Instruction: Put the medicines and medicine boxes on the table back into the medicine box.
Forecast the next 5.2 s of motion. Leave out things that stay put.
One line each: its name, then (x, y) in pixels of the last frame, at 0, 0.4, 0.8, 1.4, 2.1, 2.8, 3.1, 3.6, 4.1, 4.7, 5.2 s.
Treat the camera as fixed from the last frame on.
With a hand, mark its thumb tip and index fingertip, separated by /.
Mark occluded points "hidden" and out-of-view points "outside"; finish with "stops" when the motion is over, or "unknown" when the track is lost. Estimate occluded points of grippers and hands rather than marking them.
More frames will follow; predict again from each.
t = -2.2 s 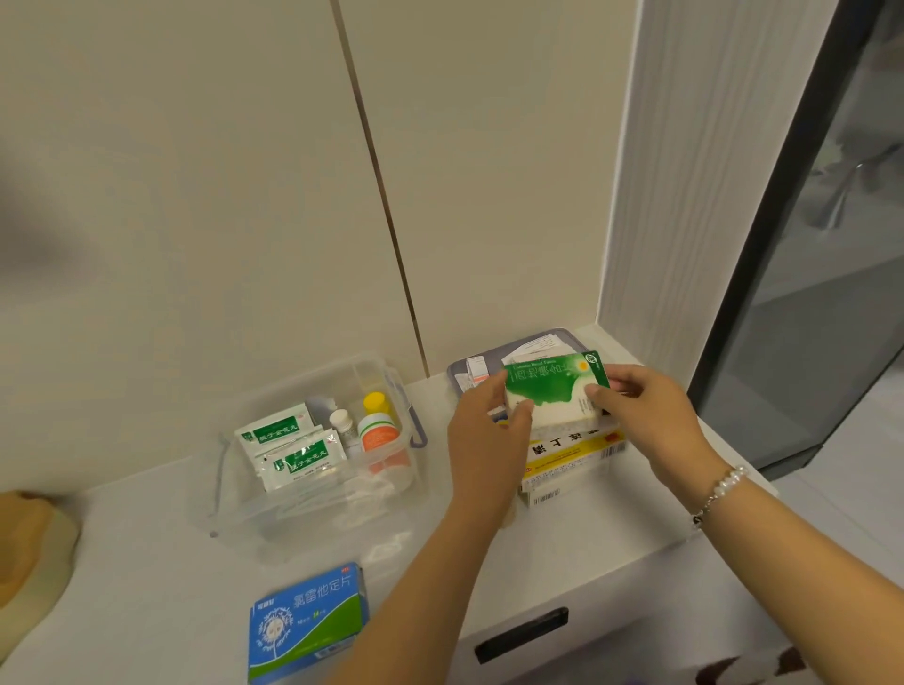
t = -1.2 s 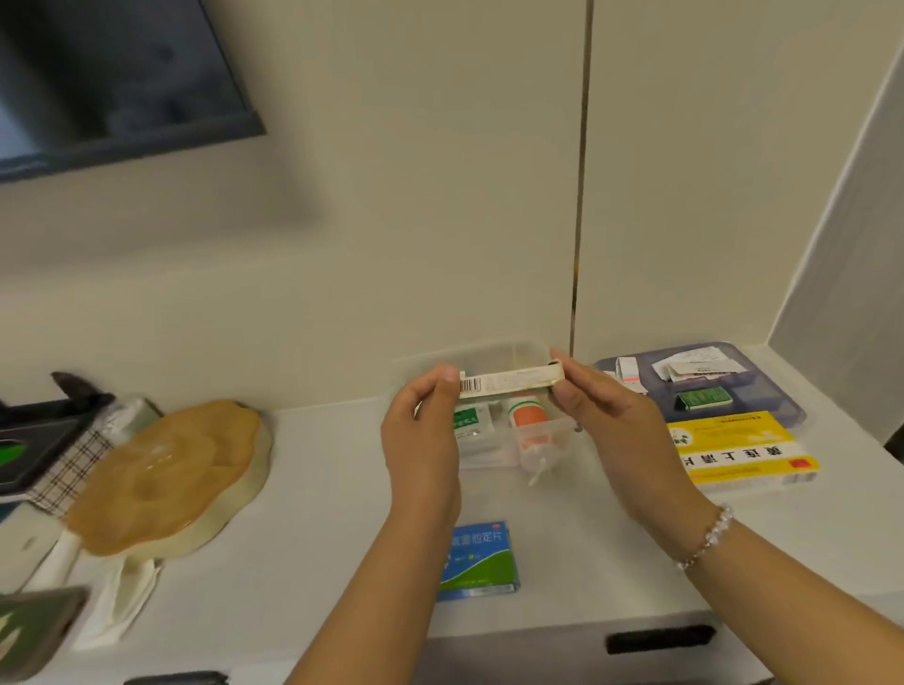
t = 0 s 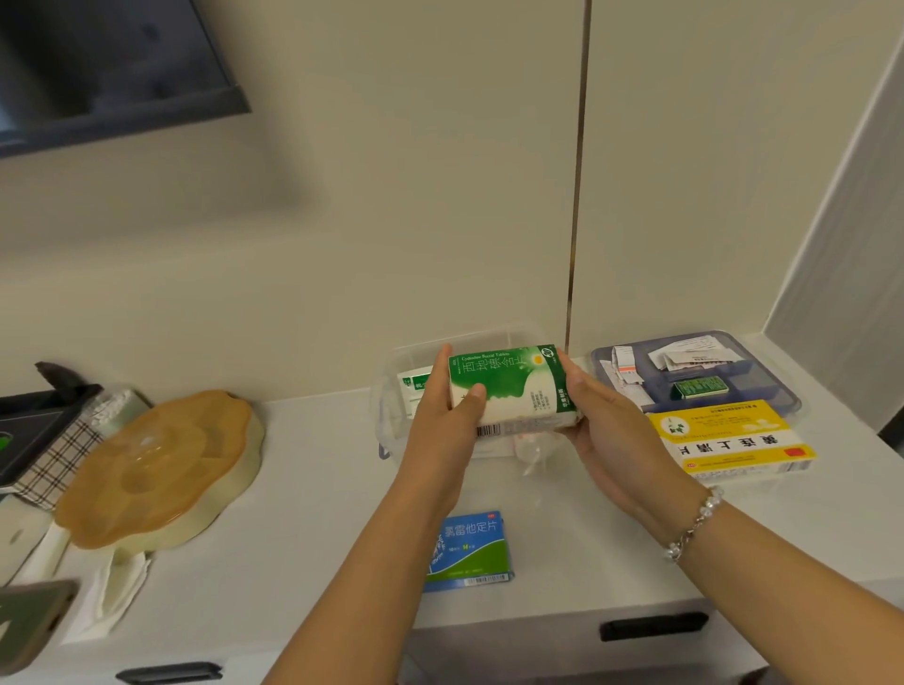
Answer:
green and white medicine box: (510, 387) (475, 373) (454, 355) (438, 391) (441, 433) (445, 443) (458, 455) stops
yellow medicine box: (727, 438) (727, 438) (727, 438) (727, 438) (727, 438) (727, 438) (727, 438) (727, 438) (723, 438) (747, 412) (671, 399)
left hand: (482, 390)/(451, 340) (447, 374)/(437, 345) (416, 363)/(406, 335) (396, 364)/(396, 371) (401, 391)/(379, 375) (397, 386)/(372, 373) (433, 373)/(421, 352) (622, 405)/(629, 404) (691, 417)/(690, 417) (701, 424)/(692, 409) (624, 364)/(593, 326)
right hand: (564, 366)/(537, 351) (526, 377)/(516, 335) (499, 354)/(494, 323) (472, 357)/(469, 356) (464, 411)/(478, 406) (465, 386)/(467, 394) (477, 377)/(468, 375) (653, 400)/(645, 395) (742, 426)/(751, 419) (805, 382)/(796, 389) (723, 356)/(697, 357)

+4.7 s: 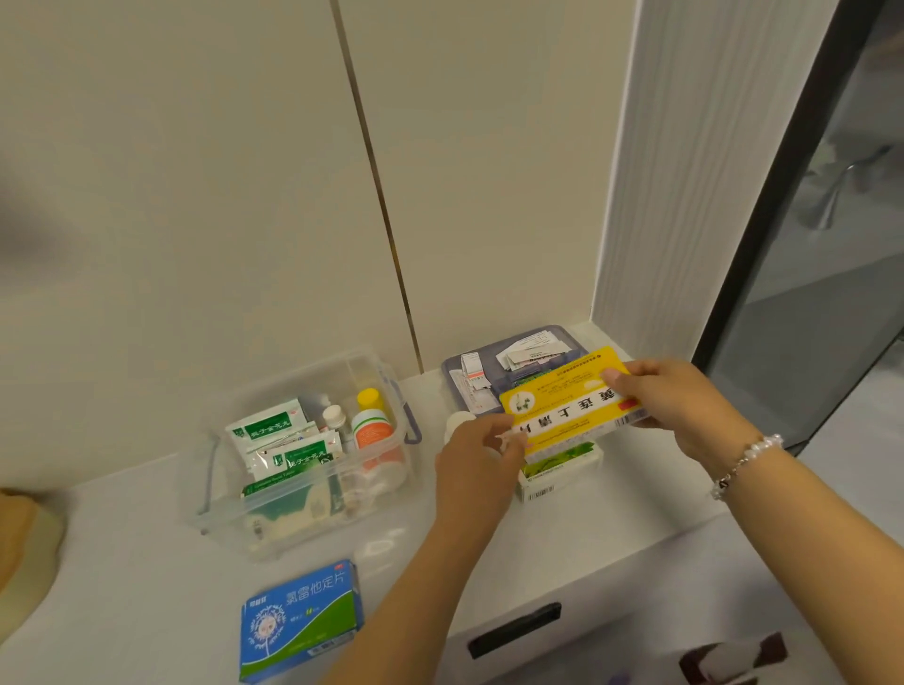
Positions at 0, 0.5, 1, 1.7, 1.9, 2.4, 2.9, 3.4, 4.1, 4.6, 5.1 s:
yellow medicine box: (569, 403) (489, 409) (331, 424) (266, 452) (280, 472) (273, 487) (282, 484) stops
white medicine box with green landscape picture: (559, 468) (559, 468) (559, 468) (559, 468) (559, 468) (559, 468) (559, 468) (543, 452) (546, 449) (541, 483) (528, 491)
left hand: (521, 428)/(516, 413) (432, 387)/(402, 351) (285, 404)/(290, 399) (209, 451)/(177, 440) (212, 457)/(202, 442) (208, 456)/(205, 444) (328, 435)/(329, 414) (483, 444)/(471, 423) (525, 456)/(514, 424) (505, 480)/(471, 449) (497, 480)/(480, 462)
right hand: (601, 371)/(596, 378) (521, 363)/(502, 367) (369, 390)/(363, 392) (299, 416)/(297, 400) (318, 444)/(334, 450) (309, 423)/(339, 453) (406, 410)/(391, 403) (545, 435)/(570, 417) (535, 446)/(558, 427) (539, 481)/(552, 442) (533, 467)/(545, 448)

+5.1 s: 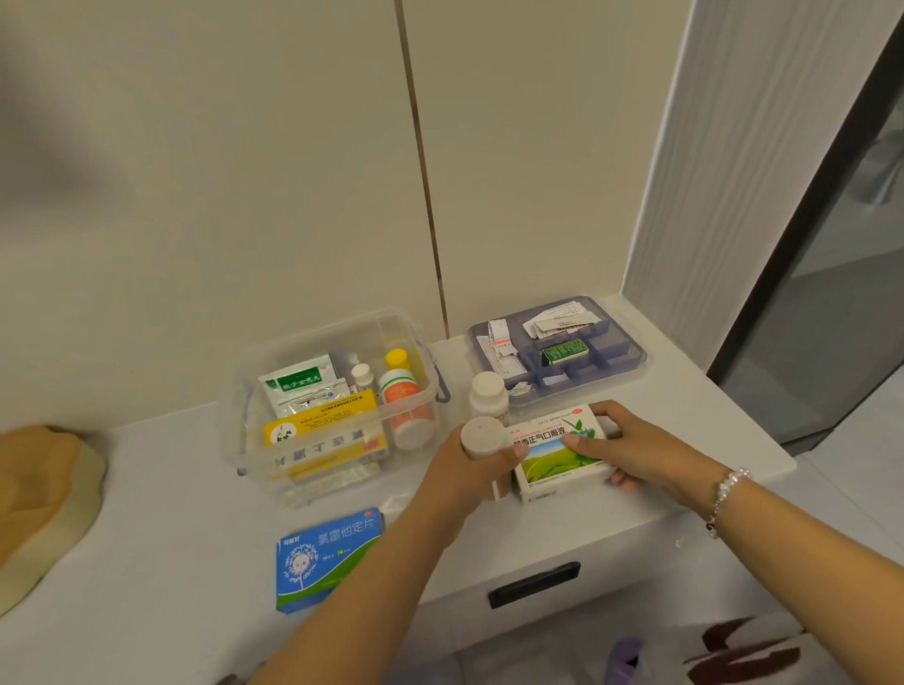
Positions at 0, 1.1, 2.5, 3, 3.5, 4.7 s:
white medicine box with green landscape picture: (559, 449) (426, 353) (302, 420) stops
clear bottle of brown pills with white cap: (486, 451) (249, 404) (228, 387) (329, 364) (368, 391) (374, 394)
left hand: (527, 439)/(509, 422) (258, 361)/(250, 352) (198, 349)/(215, 328) (307, 340)/(301, 319) (346, 362)/(344, 347) (440, 369)/(441, 361)
right hand: (562, 430)/(573, 413) (439, 329)/(446, 322) (312, 341)/(297, 339) (310, 355)/(314, 314) (367, 352)/(365, 333) (478, 399)/(478, 377)

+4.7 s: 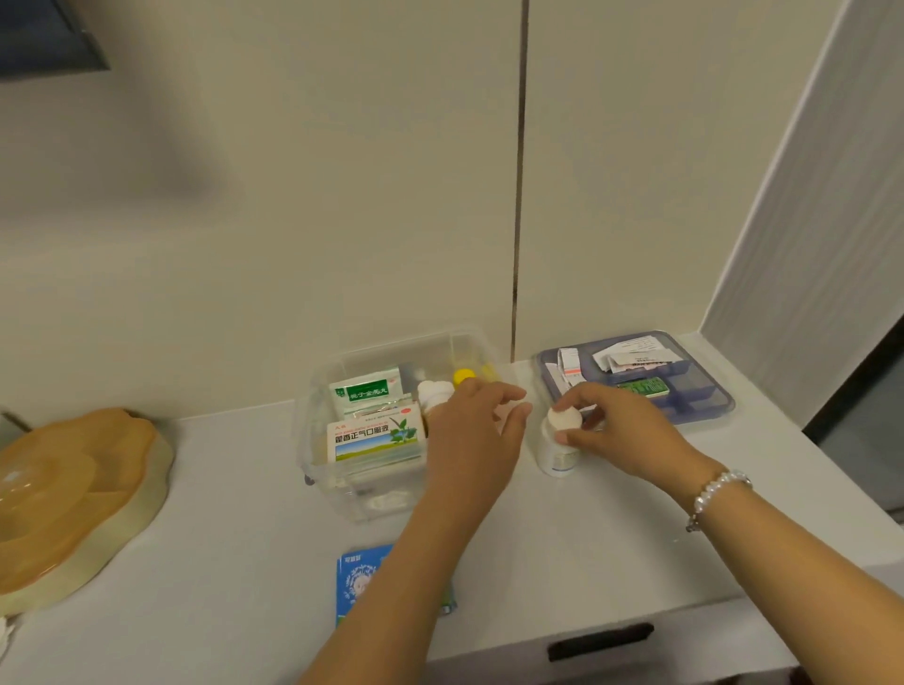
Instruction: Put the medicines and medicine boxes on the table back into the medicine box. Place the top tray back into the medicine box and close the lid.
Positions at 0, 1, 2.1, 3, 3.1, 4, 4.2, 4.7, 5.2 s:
small white pill bottle: (561, 439) (411, 357) (365, 398) (370, 402) (370, 402) (370, 402) (370, 402) hidden hidden
purple compartment tray with bandages: (633, 381) (633, 381) (633, 381) (627, 382) (626, 383) (650, 368) (637, 352) (452, 359) (416, 379)
left hand: (524, 399)/(523, 390) (405, 351)/(388, 329) (343, 379)/(340, 374) (617, 402)/(600, 382) (608, 404)/(592, 396) (591, 375)/(581, 353) (561, 358)/(546, 326) (344, 393)/(335, 362) (313, 410)/(312, 384)
right hand: (554, 432)/(555, 409) (452, 347)/(444, 334) (404, 371)/(390, 359) (692, 397)/(709, 370) (691, 394)/(706, 374) (757, 378)/(747, 370) (755, 362)/(741, 356) (560, 356)/(553, 348) (507, 365)/(503, 358)

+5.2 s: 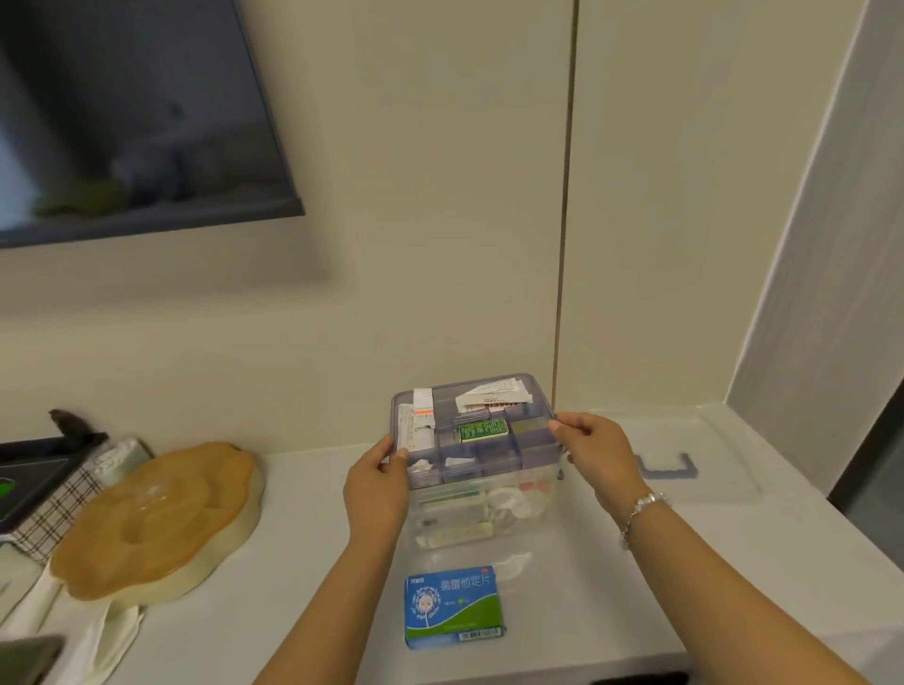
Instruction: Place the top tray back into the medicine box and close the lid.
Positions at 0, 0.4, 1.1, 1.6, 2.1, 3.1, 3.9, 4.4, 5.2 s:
purple compartment tray with bandages: (476, 428) (469, 437) (488, 429) (496, 423) stops
clear plastic lid with purple handle: (664, 456) (664, 456) (664, 456) (664, 456) (664, 456) (680, 469) (679, 465) (530, 452) (487, 411)
left hand: (398, 447)/(395, 427) (389, 459)/(381, 444) (405, 445)/(395, 432) (426, 434)/(411, 421) (628, 449)/(628, 439) (647, 490)/(603, 469) (579, 457)/(550, 425) (415, 397)/(423, 398) (405, 414)/(388, 399)
right hand: (553, 419)/(548, 414) (549, 436)/(545, 428) (566, 430)/(567, 421) (587, 426)/(583, 425) (727, 468)/(723, 464) (750, 476)/(782, 477) (788, 421)/(807, 412) (609, 423)/(623, 369) (564, 408)/(569, 430)

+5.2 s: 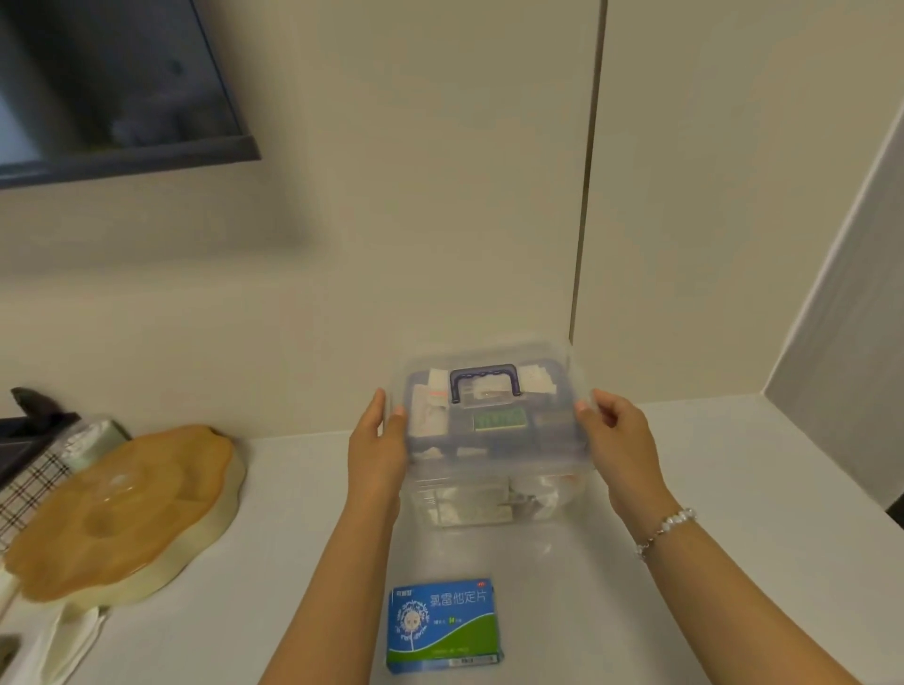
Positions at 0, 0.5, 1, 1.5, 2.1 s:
left hand: (394, 405)/(376, 386) (403, 403)/(389, 390) (399, 397)/(385, 390) (408, 397)/(399, 404) (407, 399)/(407, 430)
right hand: (580, 402)/(585, 428) (573, 381)/(591, 405) (573, 376)/(574, 401) (567, 379)/(571, 404) (574, 379)/(573, 411)

